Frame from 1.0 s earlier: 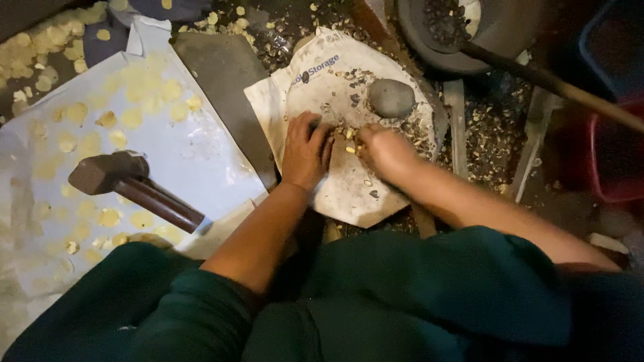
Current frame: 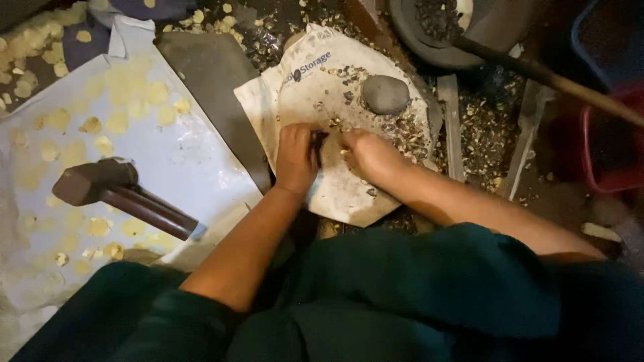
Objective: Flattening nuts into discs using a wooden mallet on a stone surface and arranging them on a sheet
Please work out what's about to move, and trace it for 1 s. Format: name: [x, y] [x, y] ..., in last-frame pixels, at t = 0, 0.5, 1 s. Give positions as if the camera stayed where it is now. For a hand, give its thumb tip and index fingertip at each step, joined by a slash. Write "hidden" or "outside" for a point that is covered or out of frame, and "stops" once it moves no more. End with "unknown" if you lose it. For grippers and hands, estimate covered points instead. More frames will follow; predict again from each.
yellow shelled nut: [325, 137] [314, 140] [311, 145]
yellow shelled nut: [344, 152] [345, 138] [347, 121]
left hand: [317, 136]/[319, 136] [318, 118]/[324, 126] [314, 129]/[321, 133]
right hand: [347, 165]/[347, 155] [344, 136]/[339, 126] [343, 129]/[347, 120]

